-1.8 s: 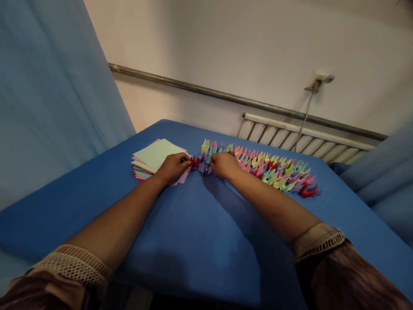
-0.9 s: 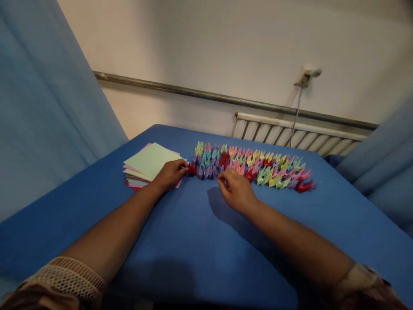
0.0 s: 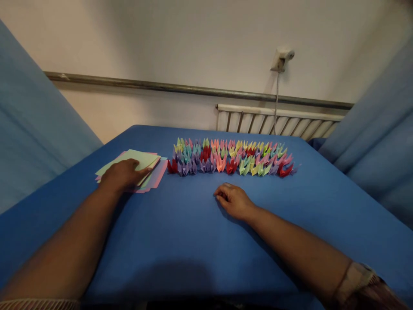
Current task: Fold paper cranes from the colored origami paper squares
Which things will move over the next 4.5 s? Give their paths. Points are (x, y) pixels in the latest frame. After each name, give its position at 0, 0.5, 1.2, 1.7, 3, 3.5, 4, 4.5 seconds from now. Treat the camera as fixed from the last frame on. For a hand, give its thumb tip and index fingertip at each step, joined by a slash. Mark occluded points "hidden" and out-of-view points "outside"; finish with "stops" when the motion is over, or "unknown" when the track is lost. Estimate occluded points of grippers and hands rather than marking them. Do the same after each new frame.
light green origami paper sheet: (132, 160) (129, 157) (130, 156) (130, 157) (132, 159) (121, 138) (244, 202) (239, 204)
left hand: (152, 167)/(136, 164) (136, 166)/(129, 170) (143, 164)/(135, 168) (145, 166)/(136, 168) (145, 167)/(137, 167) (115, 152)/(108, 148) (235, 217)/(237, 222) (226, 198)/(225, 196)
right hand: (219, 198)/(215, 197) (218, 196)/(214, 195) (217, 195)/(213, 195) (218, 196)/(213, 195) (218, 196)/(213, 196) (216, 196)/(212, 196) (252, 167)/(238, 177) (239, 188)/(236, 183)

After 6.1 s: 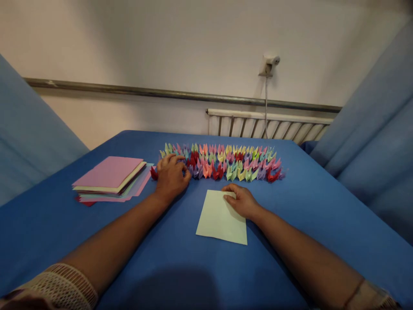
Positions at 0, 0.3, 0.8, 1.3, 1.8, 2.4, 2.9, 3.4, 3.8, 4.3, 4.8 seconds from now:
left hand: (187, 170)/(187, 174) (187, 172)/(186, 175) (195, 174)/(197, 170) (195, 173)/(196, 174) (197, 171)/(199, 169) (199, 168)/(199, 170) (200, 169)/(200, 171) (201, 170)/(201, 170) (202, 170)/(201, 169) (195, 167)/(197, 166) (195, 167)/(195, 169)

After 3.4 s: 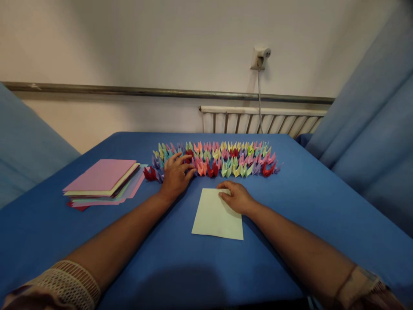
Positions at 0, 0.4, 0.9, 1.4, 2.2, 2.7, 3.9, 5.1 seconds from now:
light green origami paper sheet: (218, 213) (218, 213) (219, 213) (219, 213) (218, 212) (219, 213) (220, 213) (213, 194)
left hand: (195, 169)/(195, 169) (196, 169)/(196, 169) (189, 166)/(190, 165) (189, 166)/(189, 168) (189, 167)/(191, 168) (188, 167)/(191, 167) (211, 214)/(215, 216) (205, 190)/(199, 194)
right hand: (221, 194)/(216, 189) (221, 194)/(216, 189) (221, 194)/(216, 189) (221, 194)/(216, 189) (221, 194)/(216, 189) (221, 194)/(217, 189) (221, 194)/(216, 189) (222, 188)/(221, 183)

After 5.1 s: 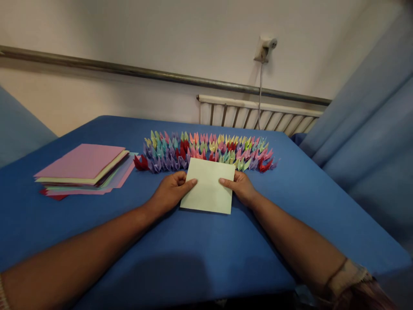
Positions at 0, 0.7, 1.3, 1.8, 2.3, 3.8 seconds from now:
light green origami paper sheet: (209, 186) (214, 187) (213, 205) (211, 190) (212, 191) (209, 192)
left hand: (201, 182)/(194, 186) (201, 187)/(202, 188) (200, 207)/(210, 203) (203, 198)/(204, 196) (197, 202)/(209, 197) (203, 189)/(203, 191)
right hand: (219, 181)/(218, 176) (223, 175)/(220, 173) (214, 197)/(210, 188) (217, 201)/(218, 196) (229, 194)/(227, 188) (214, 192)/(215, 197)

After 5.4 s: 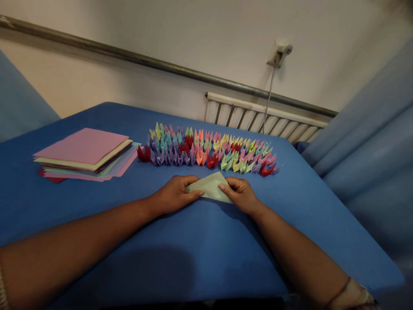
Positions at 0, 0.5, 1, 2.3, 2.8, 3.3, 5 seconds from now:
light green origami paper sheet: (212, 187) (211, 187) (202, 183) (207, 186) (204, 184) (205, 185) (203, 192)
left hand: (205, 192)/(202, 194) (198, 189)/(200, 186) (185, 188)/(188, 181) (215, 222)/(212, 188) (208, 215)/(205, 182) (202, 197)/(201, 173) (190, 204)/(195, 202)
right hand: (219, 186)/(221, 195) (215, 189)/(214, 184) (201, 210)/(196, 192) (227, 211)/(230, 193) (195, 203)/(203, 180) (213, 191)/(215, 185) (220, 189)/(213, 187)

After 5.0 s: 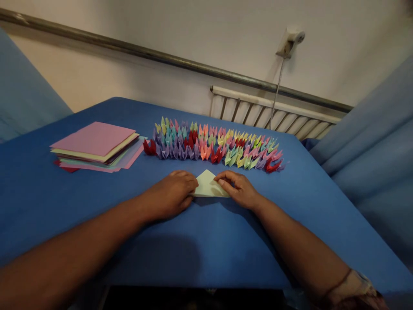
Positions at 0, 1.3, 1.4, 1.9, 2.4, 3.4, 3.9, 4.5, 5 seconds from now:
light green origami paper sheet: (206, 185) (207, 184) (207, 184) (209, 184) (206, 182) (203, 179) (200, 179) (206, 178) (207, 180)
left hand: (193, 196)/(197, 195) (212, 234)/(216, 195) (211, 232)/(213, 194) (208, 208)/(208, 182) (203, 181)/(202, 183) (190, 180)/(189, 181) (222, 220)/(217, 185) (209, 201)/(203, 173) (208, 193)/(202, 170)
right hand: (222, 183)/(215, 181) (228, 191)/(225, 180) (232, 190)/(229, 181) (216, 191)/(225, 183) (215, 188)/(219, 186) (212, 191)/(209, 175) (200, 217)/(197, 188) (196, 216)/(197, 186) (205, 204)/(220, 178)

